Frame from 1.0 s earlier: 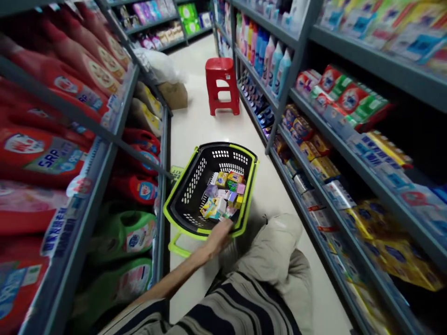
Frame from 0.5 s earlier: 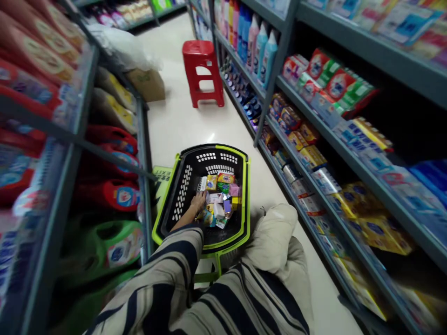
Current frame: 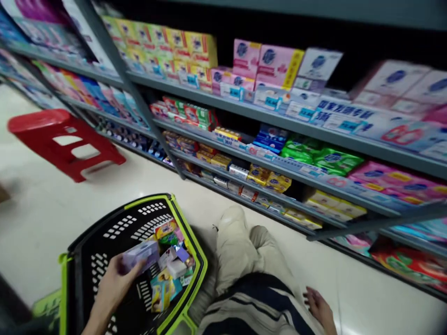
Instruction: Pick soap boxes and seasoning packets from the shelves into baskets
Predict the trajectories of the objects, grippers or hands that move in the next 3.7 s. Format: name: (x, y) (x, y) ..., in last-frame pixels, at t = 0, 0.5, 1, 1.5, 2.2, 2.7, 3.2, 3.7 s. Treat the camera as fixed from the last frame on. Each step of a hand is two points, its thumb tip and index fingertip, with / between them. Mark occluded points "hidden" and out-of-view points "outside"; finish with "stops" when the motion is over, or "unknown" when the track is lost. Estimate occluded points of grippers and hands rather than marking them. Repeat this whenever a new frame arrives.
purple and white soap box: (140, 256) (290, 271) (366, 235) (364, 217) (349, 154) (396, 46) (377, 52) (378, 56)
left hand: (145, 258)/(133, 254) (267, 260)/(282, 254) (352, 253)/(328, 214) (345, 238)/(318, 202) (342, 186)/(310, 146) (369, 60)/(363, 35) (353, 65)/(359, 46) (353, 74)/(357, 56)
right hand: (308, 287)/(307, 288) (302, 290)/(301, 248) (393, 274)/(382, 202) (376, 238)/(353, 203) (380, 187)/(369, 138) (406, 59)/(409, 32) (374, 72)/(395, 40) (369, 81)/(381, 57)

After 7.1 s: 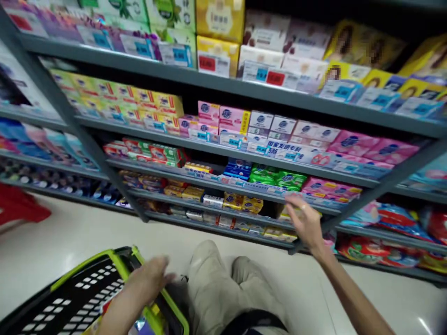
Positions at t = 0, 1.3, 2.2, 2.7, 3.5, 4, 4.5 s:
right hand: (288, 211)/(286, 203) (268, 147)/(272, 141) (275, 182)/(276, 176) (271, 300)/(273, 298) (274, 149)/(279, 140) (267, 151)/(271, 144) (268, 148)/(269, 145)

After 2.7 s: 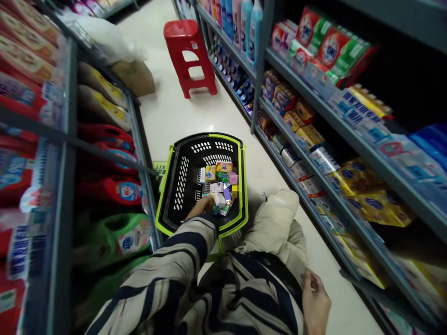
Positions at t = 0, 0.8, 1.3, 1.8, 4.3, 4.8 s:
white soap box with red fruit print: (219, 199) hidden hidden hidden (214, 193) (276, 316)

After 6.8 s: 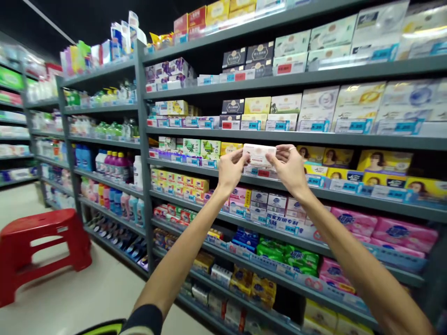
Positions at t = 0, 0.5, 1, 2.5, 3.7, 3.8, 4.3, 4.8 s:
left hand: (252, 156)/(250, 152) (250, 152)/(250, 150) (247, 161)/(248, 154) (245, 185)/(247, 175) (247, 166)/(247, 168) stops
right hand: (266, 158)/(274, 148) (266, 156)/(271, 145) (264, 156)/(267, 145) (271, 173)/(270, 169) (264, 168)/(263, 169) stops

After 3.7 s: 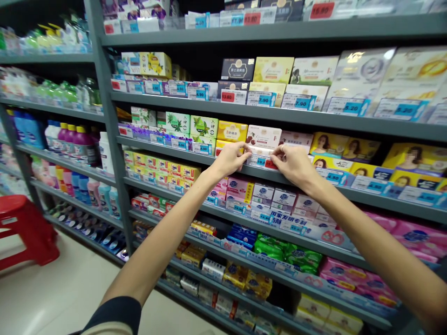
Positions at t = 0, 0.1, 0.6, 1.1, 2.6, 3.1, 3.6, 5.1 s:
left hand: (252, 154)/(251, 156) (251, 154)/(251, 156) (252, 154)/(251, 157) (249, 153)/(248, 153) outside outside outside unknown

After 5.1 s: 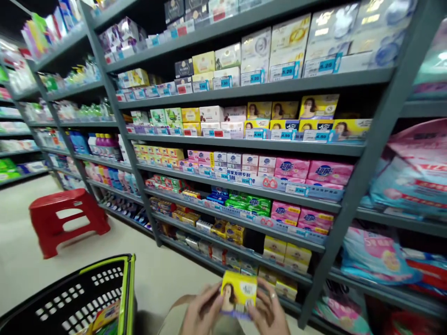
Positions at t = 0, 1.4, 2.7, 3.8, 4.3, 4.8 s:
yellow and teal soap box: outside outside outside outside outside (111, 310)

